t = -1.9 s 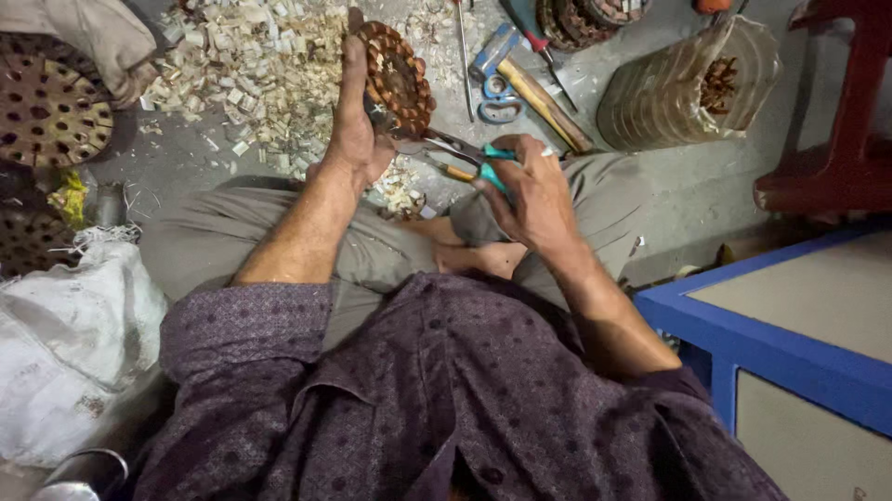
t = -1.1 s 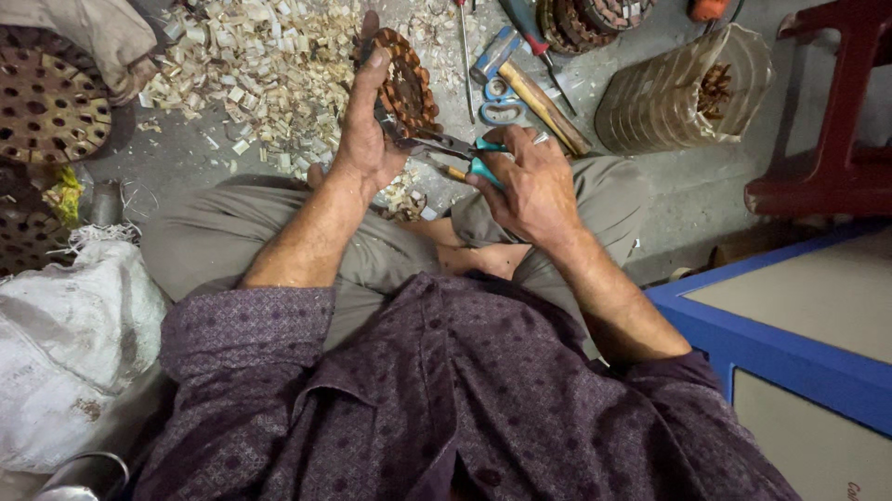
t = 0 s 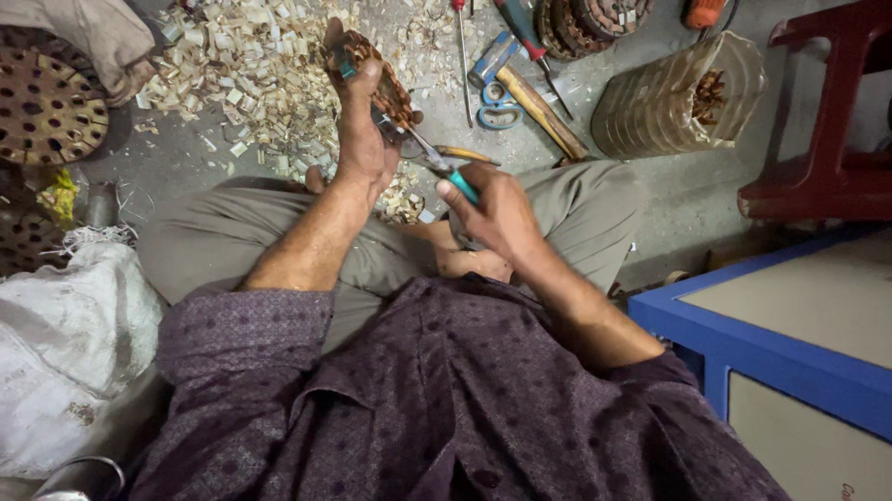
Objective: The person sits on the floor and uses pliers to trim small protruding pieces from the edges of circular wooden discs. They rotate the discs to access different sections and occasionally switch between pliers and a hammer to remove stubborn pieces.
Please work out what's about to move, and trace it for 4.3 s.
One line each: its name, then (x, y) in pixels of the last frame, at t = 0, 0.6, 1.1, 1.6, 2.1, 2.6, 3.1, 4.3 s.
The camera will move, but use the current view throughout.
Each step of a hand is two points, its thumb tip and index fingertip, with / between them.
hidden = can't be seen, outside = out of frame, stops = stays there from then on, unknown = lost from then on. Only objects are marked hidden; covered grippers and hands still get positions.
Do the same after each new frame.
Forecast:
round stator disc with copper coils: (376, 84) (374, 78) (392, 83) (385, 89) (390, 86) (398, 93) (400, 93) (380, 80)
teal-handled pliers: (443, 168) (439, 153) (505, 160) (740, 132) (468, 159) (459, 155) (461, 163) (442, 158)
left hand: (370, 80)/(337, 33) (399, 92)/(338, 34) (339, 56)/(397, 31) (334, 46)/(390, 44) (355, 50)/(396, 59) (388, 74)/(410, 67) (386, 70)/(408, 69) (406, 86)/(396, 59)
right hand: (440, 188)/(458, 184) (430, 170)/(453, 170) (516, 171)/(495, 177) (731, 155)/(747, 140) (472, 187)/(482, 170) (463, 180)/(476, 163) (452, 181)/(477, 176) (432, 168)/(446, 179)

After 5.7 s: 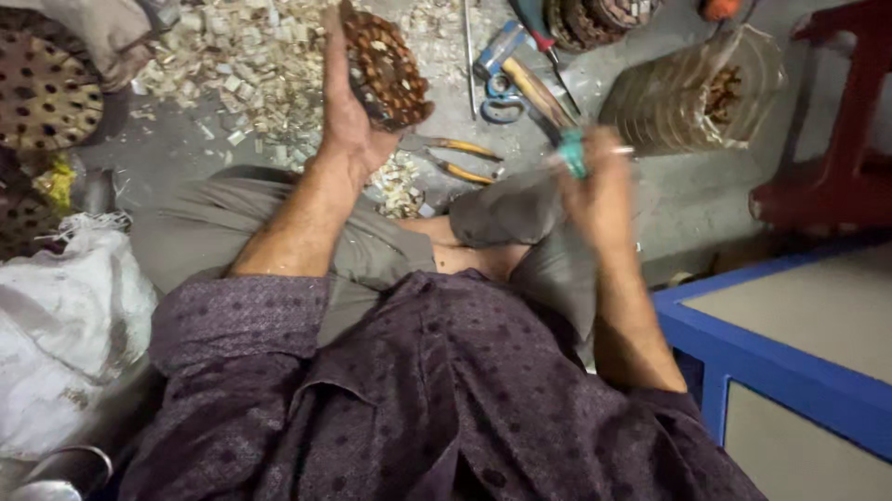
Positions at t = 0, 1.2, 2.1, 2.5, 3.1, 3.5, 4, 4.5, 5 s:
round stator disc with copper coils: (385, 70) (385, 76) (384, 63) (417, 85) (395, 87) (396, 78) (399, 86) (384, 72) (381, 73)
teal-handled pliers: (570, 142) (454, 154) (447, 148) (461, 171) (747, 141) (533, 151) (455, 151) (450, 151) (441, 147)
left hand: (327, 27)/(396, 41) (352, 44)/(388, 49) (421, 89)/(341, 11) (389, 62)/(434, 44) (353, 40)/(396, 50) (353, 31)/(407, 56) (370, 42)/(382, 11) (351, 53)/(347, 25) (368, 53)/(332, 19)
right hand: (562, 155)/(575, 143) (447, 178)/(468, 163) (442, 155)/(446, 183) (487, 159)/(480, 205) (747, 163)/(756, 148) (529, 173)/(539, 156) (459, 180)/(472, 161) (445, 179)/(461, 169) (430, 168)/(450, 153)

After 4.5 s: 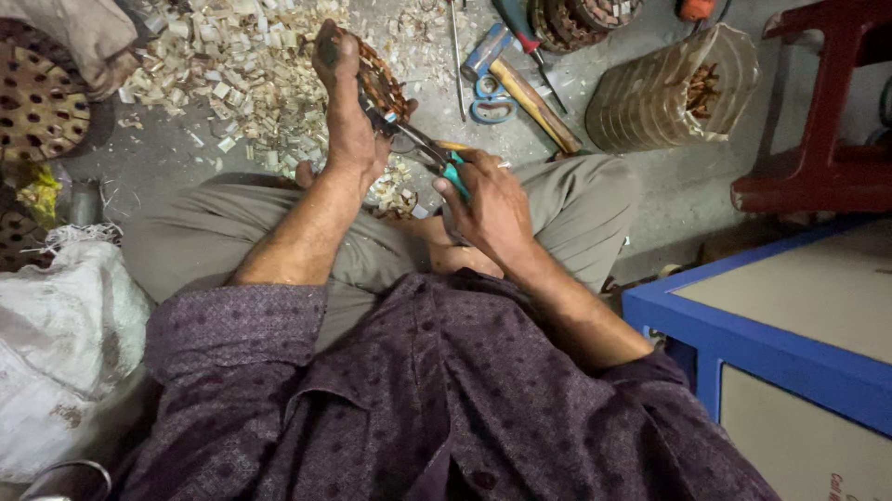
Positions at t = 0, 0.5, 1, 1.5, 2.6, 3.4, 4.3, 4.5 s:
round stator disc with copper coils: (375, 81) (372, 82) (378, 75) (416, 95) (387, 88) (361, 82) (393, 94) (374, 91)
teal-handled pliers: (442, 157) (433, 153) (437, 163) (475, 171) (457, 155) (430, 166) (583, 144) (735, 113)
left hand: (343, 63)/(337, 35) (359, 62)/(322, 29) (391, 85)/(348, 24) (375, 67)/(431, 58) (351, 50)/(384, 50) (368, 72)/(322, 27) (347, 57)/(407, 60) (323, 45)/(381, 53)
right hand: (438, 185)/(453, 174) (422, 174)/(442, 159) (445, 156)/(438, 186) (500, 180)/(487, 203) (461, 182)/(467, 161) (422, 184)/(434, 187) (585, 149)/(578, 148) (715, 140)/(724, 128)

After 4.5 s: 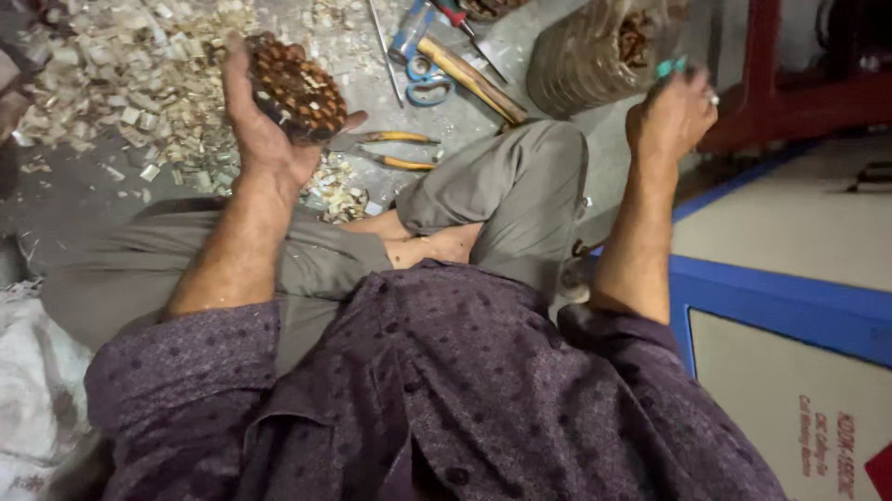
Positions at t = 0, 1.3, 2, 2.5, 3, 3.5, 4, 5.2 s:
round stator disc with copper coils: (295, 89) (275, 75) (290, 81) (321, 93) (298, 94) (303, 88) (300, 79) (290, 79)
teal-handled pliers: (670, 64) (378, 149) (358, 164) (393, 158) (658, 96) (654, 122) (387, 141) (375, 156)
left hand: (225, 46)/(297, 47) (306, 70)/(225, 25) (259, 55)/(303, 47) (252, 55)/(342, 42) (240, 53)/(299, 61) (250, 54)/(299, 51) (245, 49)/(279, 31) (296, 71)/(232, 16)
right hand: (655, 94)/(662, 81) (372, 174)/(391, 165) (385, 152)/(375, 187) (426, 171)/(407, 207) (660, 122)/(663, 119) (651, 144)/(663, 147) (403, 170)/(407, 152) (369, 177)/(379, 191)

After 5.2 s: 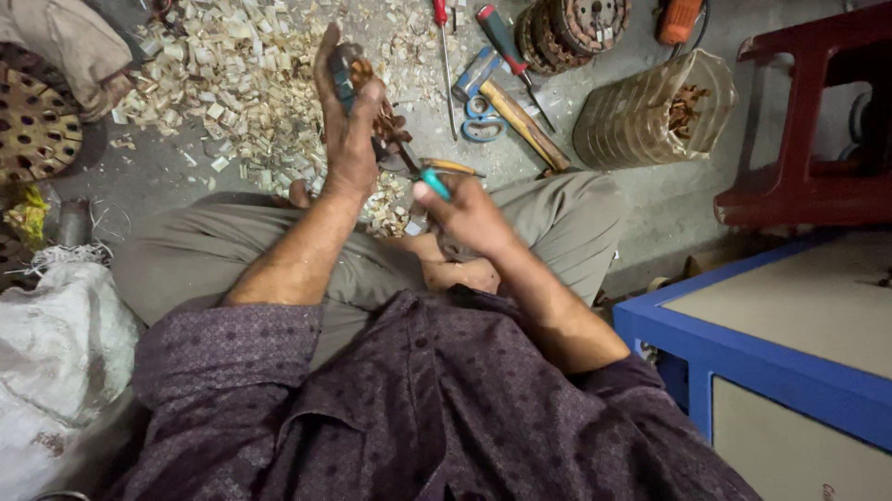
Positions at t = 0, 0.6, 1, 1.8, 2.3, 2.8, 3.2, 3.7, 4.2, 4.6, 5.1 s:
teal-handled pliers: (424, 174) (726, 120) (540, 150) (427, 175) (425, 169) (596, 142) (696, 136) (443, 163) (426, 177) (423, 164) (556, 154)
left hand: (372, 88)/(322, 34) (340, 65)/(390, 80) (311, 65)/(378, 72) (357, 83)/(313, 39) (370, 83)/(318, 35) (313, 61)/(367, 63) (327, 52)/(367, 68) (342, 63)/(353, 44) (350, 78)/(315, 35) (385, 94)/(319, 40) (327, 68)/(376, 65)
right hand: (416, 193)/(421, 208) (699, 145)/(708, 141) (535, 175)/(545, 157) (425, 200)/(438, 191) (414, 186)/(426, 177) (585, 144)/(582, 141) (688, 168)/(694, 153) (448, 188)/(453, 168) (427, 198)/(439, 202) (411, 185)/(432, 185) (551, 161)/(536, 170)

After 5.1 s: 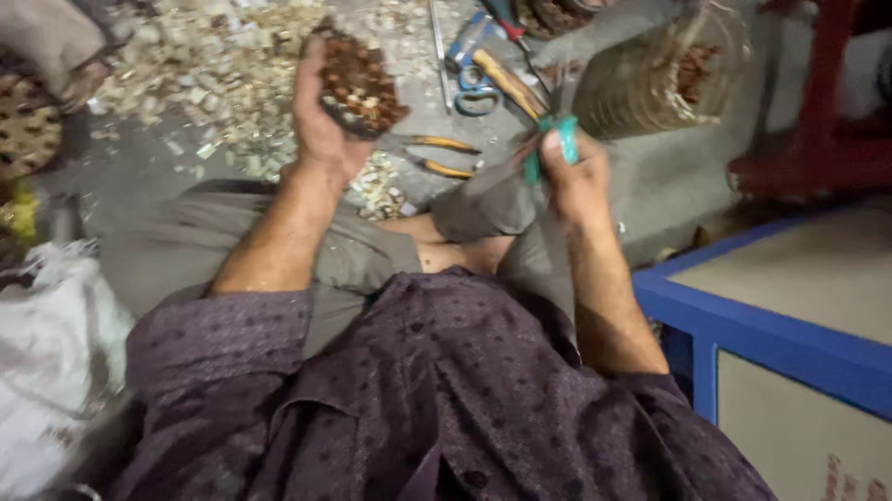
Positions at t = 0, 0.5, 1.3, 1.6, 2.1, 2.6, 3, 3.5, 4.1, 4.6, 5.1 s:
round stator disc with copper coils: (357, 84) (352, 92) (352, 91) (350, 92) (352, 84) (341, 75) (337, 75) (338, 73) (374, 83) (356, 83) (362, 83)
teal-handled pliers: (555, 131) (687, 124) (499, 150) (458, 154) (431, 147) (420, 156) (417, 159) (419, 148) (577, 126) (684, 105) (439, 143)
left hand: (308, 51)/(361, 45) (318, 48)/(337, 48) (312, 48)/(335, 42) (312, 45)/(336, 64) (342, 68)/(361, 61) (354, 80)/(302, 18) (357, 76)/(293, 18) (376, 77)/(307, 21) (333, 52)/(385, 46) (311, 38)/(347, 57) (339, 54)/(366, 53)
right hand: (550, 139)/(534, 149) (671, 158)/(683, 147) (498, 173)/(504, 160) (471, 187)/(468, 161) (442, 174)/(445, 152) (425, 181)/(436, 172) (416, 180)/(429, 167) (410, 157)/(416, 180) (580, 152)/(563, 151) (669, 140)/(678, 126) (449, 171)/(452, 146)

